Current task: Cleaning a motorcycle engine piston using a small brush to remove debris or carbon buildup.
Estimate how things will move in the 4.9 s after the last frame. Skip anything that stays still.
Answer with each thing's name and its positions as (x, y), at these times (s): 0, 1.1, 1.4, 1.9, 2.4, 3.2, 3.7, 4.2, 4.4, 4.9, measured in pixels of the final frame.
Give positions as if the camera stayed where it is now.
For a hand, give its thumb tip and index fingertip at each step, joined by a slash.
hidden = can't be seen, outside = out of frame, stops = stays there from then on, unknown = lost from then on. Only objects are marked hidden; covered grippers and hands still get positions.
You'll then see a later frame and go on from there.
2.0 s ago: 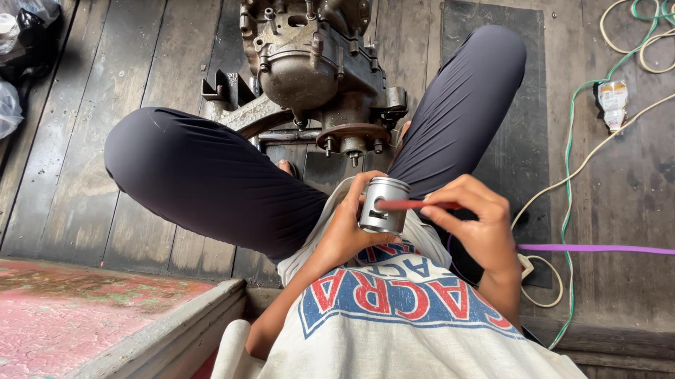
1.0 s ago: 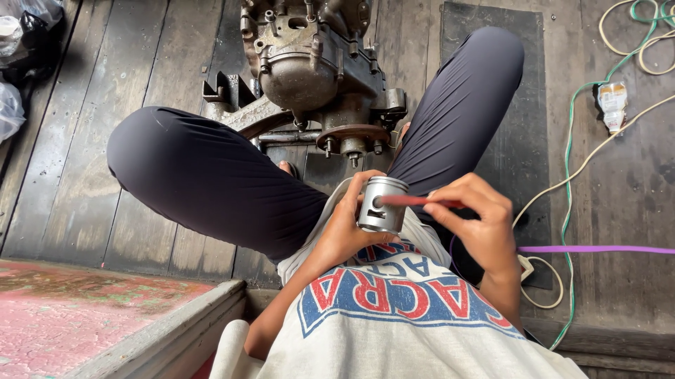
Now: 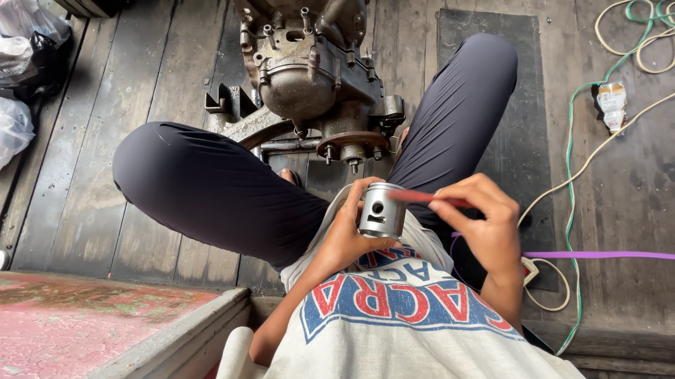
small red-handled brush: (426, 198) (409, 224) (408, 222) (408, 222) (415, 207) (420, 207) (429, 198) (429, 197) (406, 223) (416, 213)
right hand: (435, 202)/(437, 198) (418, 228)/(418, 222) (416, 226)/(417, 221) (413, 223)/(413, 219) (420, 210)/(421, 205) (427, 210)/(429, 207) (435, 198)/(437, 198) (435, 196)/(438, 195) (409, 222)/(412, 220) (416, 214)/(422, 212)

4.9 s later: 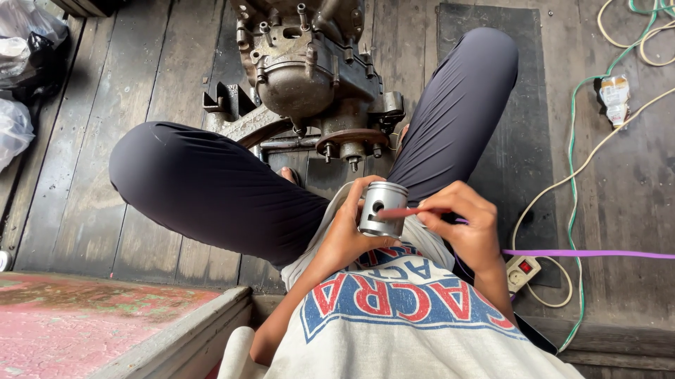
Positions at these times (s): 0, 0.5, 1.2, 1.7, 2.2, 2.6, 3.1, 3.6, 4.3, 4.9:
small red-handled brush: (415, 211) (427, 197) (408, 220) (417, 205) (428, 194) (423, 191) (424, 199) (410, 217) (427, 196) (405, 220)
right hand: (415, 212)/(420, 210) (431, 198)/(435, 197) (413, 221)/(417, 219) (420, 208)/(425, 204) (430, 195)/(436, 194) (425, 192)/(431, 191) (427, 201)/(431, 199) (413, 220)/(418, 216) (429, 197)/(434, 194) (407, 219)/(412, 217)

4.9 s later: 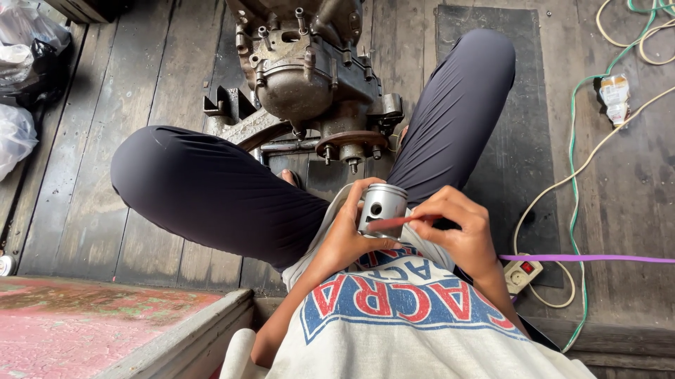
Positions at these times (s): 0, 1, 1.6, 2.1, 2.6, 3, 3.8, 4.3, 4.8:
small red-handled brush: (405, 221) (424, 197) (407, 219) (427, 196) (420, 203) (417, 205) (409, 216) (421, 204) (425, 200)
right hand: (407, 221)/(412, 218) (428, 199)/(432, 195) (412, 221)/(415, 217) (431, 197)/(433, 194) (423, 207)/(427, 201) (420, 208)/(424, 203) (414, 219)/(416, 212) (422, 207)/(425, 202) (429, 203)/(432, 198)

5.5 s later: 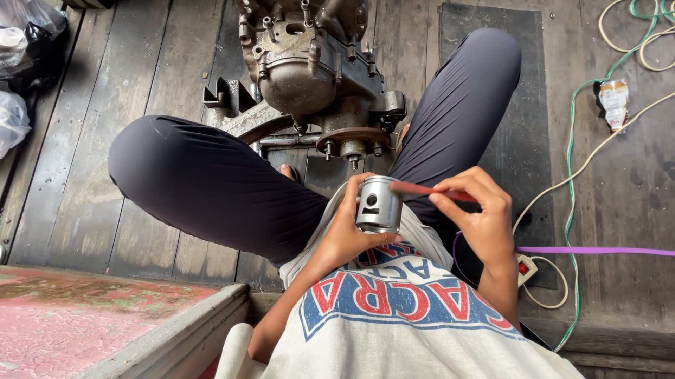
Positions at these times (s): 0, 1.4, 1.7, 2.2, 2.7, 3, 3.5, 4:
small red-handled brush: (431, 192) (409, 215) (412, 213) (410, 213) (426, 193) (413, 211) (428, 191) (422, 198)
right hand: (433, 194)/(436, 191) (412, 218)/(416, 213) (416, 216)/(418, 210) (414, 216)/(416, 211) (428, 195)/(431, 192) (416, 213)/(419, 209) (432, 192)/(434, 189) (424, 200)/(426, 194)

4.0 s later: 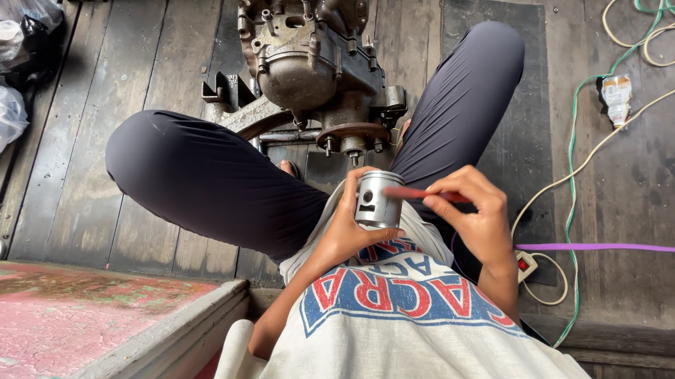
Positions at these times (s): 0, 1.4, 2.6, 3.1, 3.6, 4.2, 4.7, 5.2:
small red-handled brush: (424, 195) (416, 209) (410, 215) (427, 196) (429, 193) (426, 209) (423, 218) (428, 211)
left hand: (403, 234)/(376, 171) (403, 234)/(377, 172) (413, 245)/(387, 171) (409, 246)/(384, 174) (406, 238)/(381, 173) (409, 243)/(392, 169) stops
right hand: (426, 197)/(428, 191) (421, 212)/(421, 206) (413, 218)/(413, 210) (429, 198)/(430, 189) (430, 194)/(430, 187) (415, 219)/(424, 193) (423, 215)/(435, 217) (427, 207)/(440, 212)

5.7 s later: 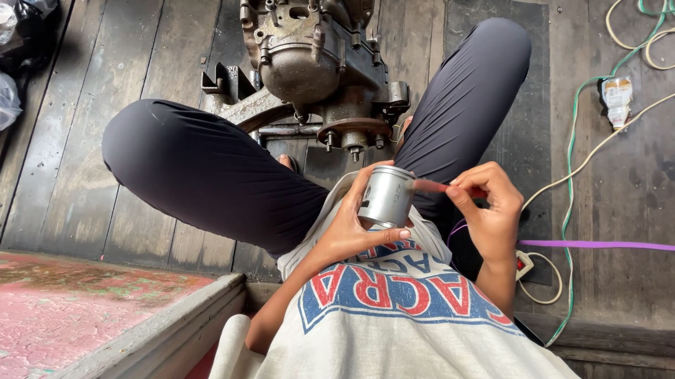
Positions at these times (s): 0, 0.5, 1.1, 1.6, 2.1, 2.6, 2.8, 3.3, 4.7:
small red-handled brush: (445, 188) (434, 193) (409, 189) (415, 175) stops
left hand: (409, 238)/(391, 164) (407, 236)/(389, 164) (404, 242)/(381, 163) (277, 146)/(251, 141) (288, 156)/(237, 150) (290, 156)/(232, 147) (283, 157)/(246, 154) (271, 155)/(236, 153) (249, 159)/(223, 174)
right hand: (446, 183)/(459, 192) (436, 187)/(447, 195) (385, 239)/(394, 157) (427, 230)/(396, 171) (425, 227)/(393, 172) (425, 225)/(390, 174) (425, 224)/(389, 175) (426, 222)/(390, 173) (430, 219)/(392, 176)

